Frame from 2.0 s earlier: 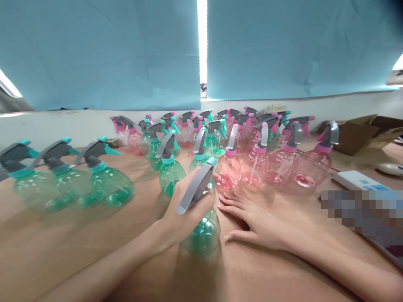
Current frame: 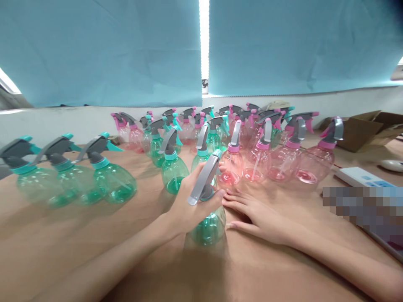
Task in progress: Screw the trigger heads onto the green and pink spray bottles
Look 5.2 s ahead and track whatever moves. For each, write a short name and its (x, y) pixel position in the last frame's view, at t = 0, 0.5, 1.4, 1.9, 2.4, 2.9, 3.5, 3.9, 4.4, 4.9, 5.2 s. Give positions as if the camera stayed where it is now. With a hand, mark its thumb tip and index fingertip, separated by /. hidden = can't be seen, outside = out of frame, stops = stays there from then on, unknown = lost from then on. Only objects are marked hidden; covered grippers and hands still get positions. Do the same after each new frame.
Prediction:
left hand: (222, 190)/(222, 170) (220, 190)/(221, 176) (217, 191)/(221, 179) (218, 188)/(221, 167) (221, 188)/(222, 167) (221, 188)/(222, 167) (221, 187)/(222, 167) (219, 188)/(222, 170) (217, 191)/(218, 181) (218, 192)/(220, 180) (220, 189)/(223, 166)

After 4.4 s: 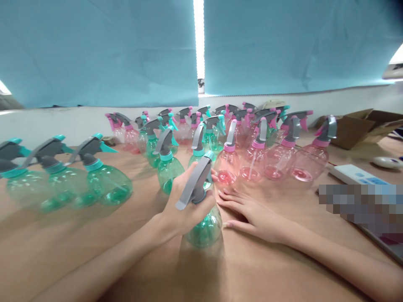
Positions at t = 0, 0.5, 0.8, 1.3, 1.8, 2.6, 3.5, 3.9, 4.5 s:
left hand: (211, 192)/(213, 182) (213, 193)/(215, 181) (215, 190)/(218, 167) (216, 190)/(219, 168) (217, 190)/(219, 169) (217, 190)/(218, 168) (213, 193)/(212, 184) (215, 191)/(211, 185) (214, 189)/(217, 166)

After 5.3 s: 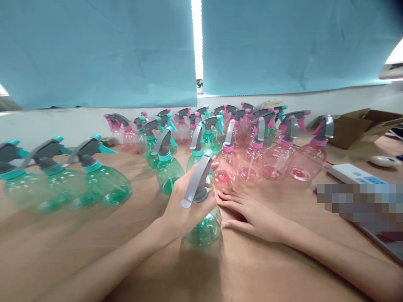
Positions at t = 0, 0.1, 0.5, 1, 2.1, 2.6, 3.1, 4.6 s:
green spray bottle with grey trigger head: (202, 210) (202, 210) (202, 210) (201, 211) (203, 210) (185, 224) (139, 214) (138, 173)
left hand: (211, 190)/(218, 167) (212, 191)/(218, 165) (215, 191)/(218, 165) (212, 192)/(214, 184) (214, 187)/(217, 164) (201, 203)/(197, 177) (120, 232)/(111, 200) (138, 208)/(144, 202)
right hand: (225, 228)/(214, 200) (225, 228)/(214, 201) (225, 228)/(214, 201) (225, 228)/(214, 198) (221, 235)/(210, 199) (170, 266)/(183, 221) (126, 234)/(136, 209) (171, 183)/(173, 174)

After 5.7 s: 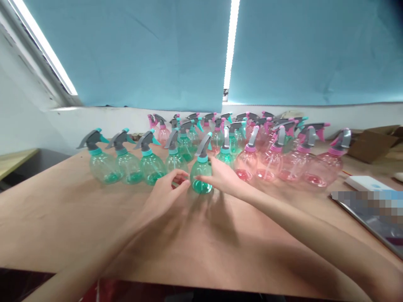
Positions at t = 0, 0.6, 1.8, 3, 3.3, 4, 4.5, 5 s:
green spray bottle with grey trigger head: (202, 169) (239, 187) (228, 183) (226, 181) stops
left hand: (189, 181)/(188, 179) (251, 176)/(251, 163) (235, 172)/(239, 170) (233, 169)/(238, 160) (233, 170)/(238, 160) (234, 170)/(239, 159) (232, 169)/(237, 164) (232, 167)/(236, 161)
right hand: (197, 177)/(205, 163) (233, 203)/(238, 184) (244, 222)/(233, 191) (243, 211)/(235, 192) (243, 211)/(235, 192) unknown

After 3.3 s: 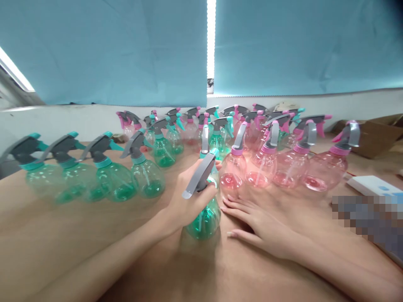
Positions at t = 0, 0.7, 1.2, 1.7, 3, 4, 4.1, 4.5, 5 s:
left hand: (212, 186)/(218, 172) (213, 186)/(219, 171) (210, 185)/(216, 179) (211, 183)/(215, 174) (211, 187)/(219, 170) (206, 189)/(214, 177) (206, 188)/(212, 177) (208, 188)/(215, 175) (213, 185)/(215, 160)

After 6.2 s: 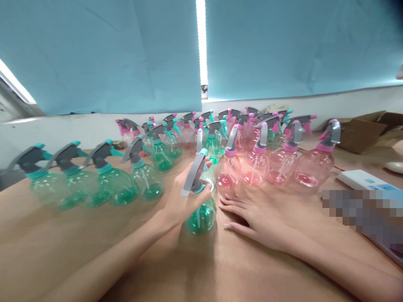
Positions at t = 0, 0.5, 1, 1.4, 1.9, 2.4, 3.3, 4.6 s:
left hand: (210, 184)/(211, 162) (208, 185)/(211, 168) (206, 188)/(210, 181) (207, 187)/(213, 168) (208, 186)/(212, 170) (209, 188)/(213, 167) (210, 183)/(209, 163) (209, 187)/(211, 166)

